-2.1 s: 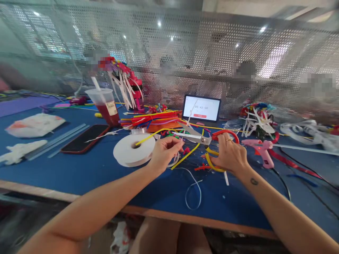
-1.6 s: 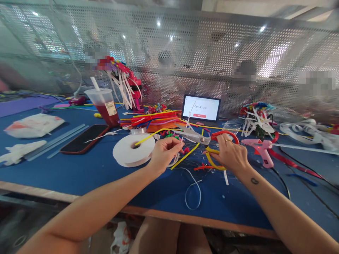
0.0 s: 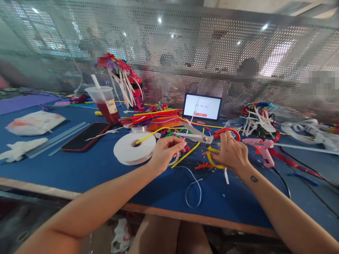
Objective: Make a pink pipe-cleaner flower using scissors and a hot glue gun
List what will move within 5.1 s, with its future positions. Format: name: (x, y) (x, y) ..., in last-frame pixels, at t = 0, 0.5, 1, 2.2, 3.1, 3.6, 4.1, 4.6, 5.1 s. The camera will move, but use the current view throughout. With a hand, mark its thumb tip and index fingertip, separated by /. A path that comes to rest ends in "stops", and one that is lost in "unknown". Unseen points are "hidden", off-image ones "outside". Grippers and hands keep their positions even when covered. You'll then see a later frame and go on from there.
scissors with red and yellow handles: (207, 140) (207, 139) (215, 134) (206, 140) (239, 128) (232, 131) (230, 133) (237, 132) (233, 132)
thin white strip: (191, 119) (190, 121) (188, 119) (190, 124) (205, 130) (210, 134) (212, 143) stops
left hand: (187, 143)/(185, 145) (187, 143)/(185, 145) (185, 142)/(182, 144) (187, 145)/(185, 147) (191, 153)/(189, 156) (192, 156)/(191, 158) (198, 162)/(196, 164) (200, 156)/(201, 162) (203, 161)/(202, 164)
right hand: (208, 147)/(218, 138) (209, 146)/(219, 138) (212, 144)/(218, 138) (208, 147)/(217, 142) (223, 135)/(224, 141) (214, 140)/(213, 141) (209, 145)/(211, 146) (214, 141)/(217, 142) (212, 144)/(214, 144)

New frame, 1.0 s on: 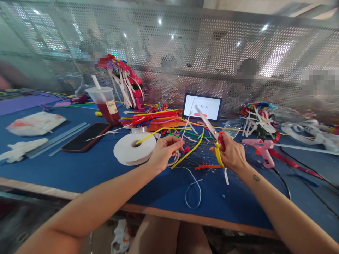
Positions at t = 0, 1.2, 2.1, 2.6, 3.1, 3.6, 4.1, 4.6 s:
scissors with red and yellow handles: (215, 134) (206, 141) (239, 129) (232, 131) (230, 134) (236, 132) (232, 132) (232, 133)
thin white strip: (188, 120) (190, 124) (204, 131) (209, 134) (212, 143) (213, 145) (210, 145) (210, 146)
left hand: (185, 142)/(182, 144) (187, 145)/(185, 148) (191, 153)/(188, 156) (192, 157)/(190, 159) (197, 162)/(196, 165) (200, 157)/(201, 162) (203, 162)/(202, 164) (200, 158)/(200, 162)
right hand: (212, 145)/(217, 139) (208, 147)/(217, 142) (222, 135)/(223, 141) (214, 140)/(213, 142) (209, 146)/(211, 146) (214, 142)/(217, 143) (211, 145)/(213, 144) (211, 144)/(213, 144)

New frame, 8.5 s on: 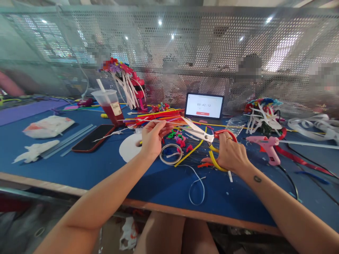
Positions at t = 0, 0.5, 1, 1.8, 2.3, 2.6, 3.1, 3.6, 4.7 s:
scissors with red and yellow handles: (209, 138) (208, 139) (207, 140) (202, 147) (200, 151) (199, 152) (199, 152) (204, 149) (200, 153)
thin white strip: (156, 121) (160, 121) (162, 123) (169, 127) (171, 131) (173, 131) (173, 131) (170, 130) (175, 133)
left hand: (167, 121)/(164, 124) (166, 121)/(163, 125) (167, 123)/(166, 125) (171, 126)/(168, 129) (174, 129)/(172, 133) (175, 132)/(171, 135) (176, 131)/(171, 135) (174, 128)/(170, 132) (179, 133)/(175, 137)
right hand: (206, 151)/(219, 139) (208, 149)/(220, 139) (204, 154)/(216, 139) (201, 161)/(211, 144) (201, 161)/(211, 146) (202, 160)/(211, 147) (203, 158)/(214, 152) (204, 161)/(213, 146) (202, 160)/(210, 150)

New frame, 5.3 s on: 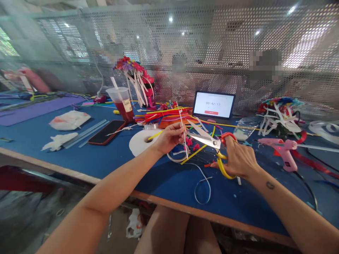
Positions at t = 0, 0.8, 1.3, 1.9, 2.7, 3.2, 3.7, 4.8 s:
scissors with red and yellow handles: (216, 144) (210, 149) (209, 150) (221, 139) (214, 144) (215, 143) (223, 138) (215, 142)
thin white strip: (183, 128) (186, 135) (187, 137) (189, 139) (192, 142) (191, 141) (191, 138) (191, 142)
left hand: (186, 130)/(182, 132) (189, 138)/(185, 139) (191, 137)/(183, 138) (192, 136)/(188, 139) (196, 144)/(190, 151) (196, 144)/(190, 149) (195, 141)/(188, 145) (194, 143)/(188, 143)
right hand: (213, 156)/(224, 144) (211, 158)/(219, 146) (210, 156)/(218, 148) (217, 152)/(223, 142) (213, 155)/(221, 142) (214, 151)/(226, 141) (217, 150)/(225, 142) (214, 151)/(225, 140)

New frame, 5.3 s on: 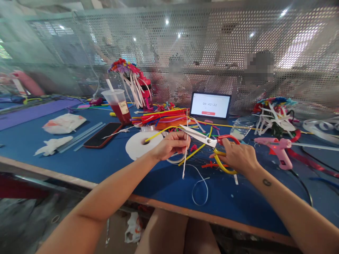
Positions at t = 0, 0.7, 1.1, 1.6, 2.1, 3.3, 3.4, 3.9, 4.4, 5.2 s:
scissors with red and yellow handles: (211, 143) (218, 139) (216, 139) (214, 139) (213, 139) (210, 147) (209, 148) stops
thin white strip: (187, 143) (186, 139) (187, 140) (187, 139) (187, 140) (182, 130) stops
left hand: (191, 143)/(184, 146) (190, 141)/(184, 143) (192, 143)/(184, 145) (192, 143)/(184, 145) (192, 142)/(184, 146) (185, 132)/(180, 135) (184, 132)/(180, 134) (184, 133)/(179, 135) (183, 131)/(179, 135) (183, 132)/(176, 134)
right hand: (211, 151)/(224, 145) (215, 150)/(222, 143) (215, 150)/(222, 142) (215, 150)/(224, 139) (215, 147)/(226, 139) (212, 158)/(217, 146) (210, 160)/(216, 147) (208, 163)/(213, 148) (208, 159)/(216, 148) (209, 157)/(216, 148)

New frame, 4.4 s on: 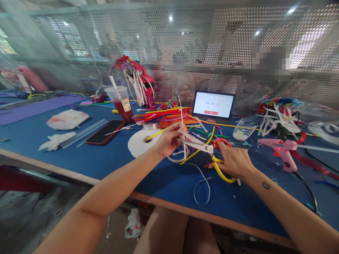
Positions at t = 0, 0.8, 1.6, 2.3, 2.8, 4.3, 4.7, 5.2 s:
scissors with red and yellow handles: (209, 149) (209, 148) (210, 147) (208, 150) (210, 149) (208, 151) (214, 144) (220, 138)
thin white strip: (183, 128) (182, 128) (183, 127) (184, 129) (184, 129) (183, 129) (182, 128) (191, 136)
left hand: (186, 130)/(181, 133) (186, 130)/(179, 133) (186, 129)/(182, 132) (189, 134)/(183, 135) (188, 134)/(181, 135) (187, 134)/(181, 134) (186, 127)/(180, 132) (196, 141)/(187, 144)
right hand: (210, 158)/(218, 148) (211, 156)/(218, 148) (212, 162)/(217, 147) (209, 159)/(216, 147) (212, 157)/(220, 147) (208, 160)/(215, 151) (213, 156)/(218, 147) (219, 143)/(225, 149)

